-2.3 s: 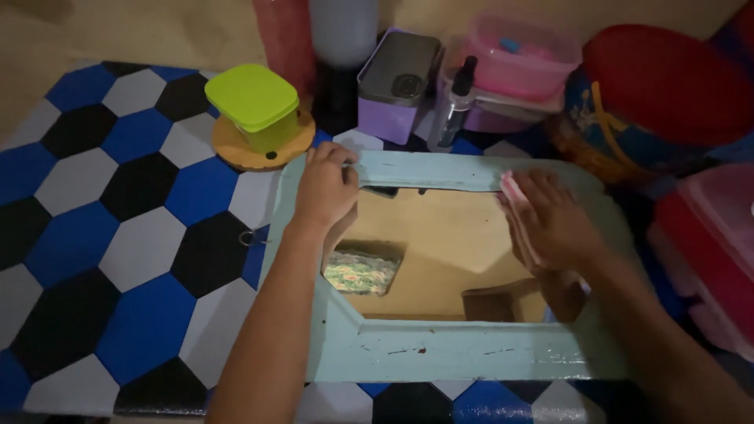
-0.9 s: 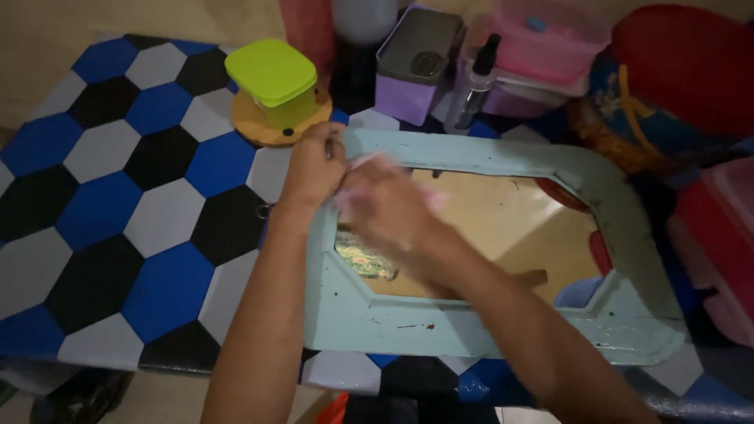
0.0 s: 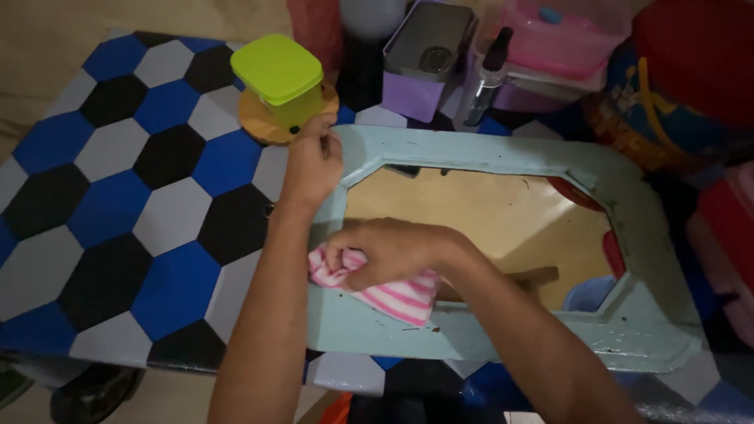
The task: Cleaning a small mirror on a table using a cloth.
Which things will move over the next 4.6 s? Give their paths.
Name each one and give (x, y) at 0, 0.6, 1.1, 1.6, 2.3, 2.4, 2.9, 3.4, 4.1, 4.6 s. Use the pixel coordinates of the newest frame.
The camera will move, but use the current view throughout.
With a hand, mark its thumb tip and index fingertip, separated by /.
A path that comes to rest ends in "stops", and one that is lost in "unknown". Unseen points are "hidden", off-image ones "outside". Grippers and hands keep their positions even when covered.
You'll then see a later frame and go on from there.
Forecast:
pink and white striped cloth: (383, 285) (552, 220) (448, 256) (497, 183) (531, 225) (508, 228) (433, 218) (490, 213) (450, 221) (451, 220)
left hand: (333, 138)/(333, 118) (340, 146)/(341, 125) (342, 147)/(344, 129) (345, 150)/(350, 135) (347, 149)/(353, 134) (347, 149)/(353, 134) (345, 152)/(351, 136) stops
right hand: (349, 281)/(337, 261) (528, 183)/(530, 185) (416, 253)/(393, 248) (422, 224)/(415, 223) (537, 170)/(550, 159) (499, 178)/(508, 167) (402, 201)/(394, 192) (460, 190)/(453, 177) (426, 218)/(408, 225) (430, 219)/(409, 226)

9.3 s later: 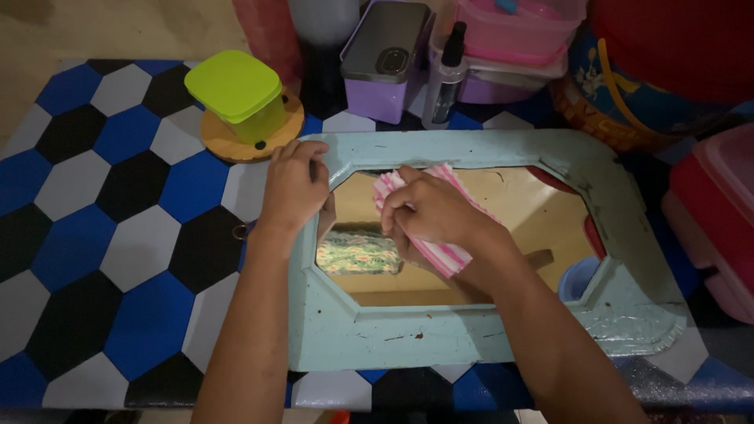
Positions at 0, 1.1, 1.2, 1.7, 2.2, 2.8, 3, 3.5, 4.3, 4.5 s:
pink and white striped cloth: (425, 219) (397, 196) (400, 187) (386, 181) (372, 193) (391, 192) (395, 189) (407, 193) (389, 171) (375, 168)
left hand: (318, 166)/(324, 149) (343, 158)/(344, 140) (356, 155)/(358, 145) (336, 140)/(341, 147) (342, 164)/(336, 145) (371, 205)/(374, 184) (361, 193)/(371, 162) (374, 203)/(385, 181) (366, 175)/(365, 169) (358, 163)/(353, 157)
right hand: (402, 217)/(386, 227) (407, 172)/(390, 165) (420, 155)/(407, 143) (446, 143)/(437, 120) (382, 241)/(364, 178) (417, 185)/(401, 172) (426, 171)/(413, 159) (437, 163)/(426, 152) (421, 156)/(410, 158) (411, 167)/(403, 158)

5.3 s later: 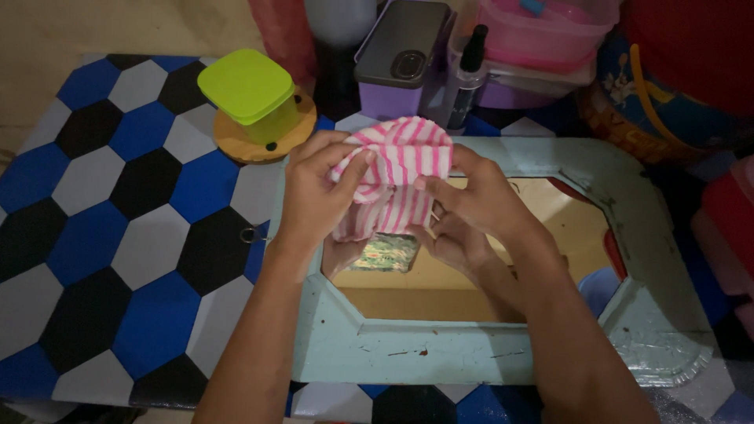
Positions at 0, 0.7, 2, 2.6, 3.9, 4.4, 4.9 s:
pink and white striped cloth: (395, 159) (393, 168) (429, 168) (420, 162) (416, 238) (414, 226) (405, 237)
left hand: (372, 157)/(364, 151) (381, 167)/(343, 171) (407, 193)/(386, 145) (367, 158)/(363, 153) (413, 235)/(403, 208) (369, 195)/(365, 183) (353, 184)/(344, 149)
right hand: (420, 184)/(422, 158) (431, 171)/(429, 157) (457, 141)/(458, 135) (459, 138)/(456, 122) (453, 168)/(440, 169) (459, 161)/(446, 162) (384, 216)/(366, 171)

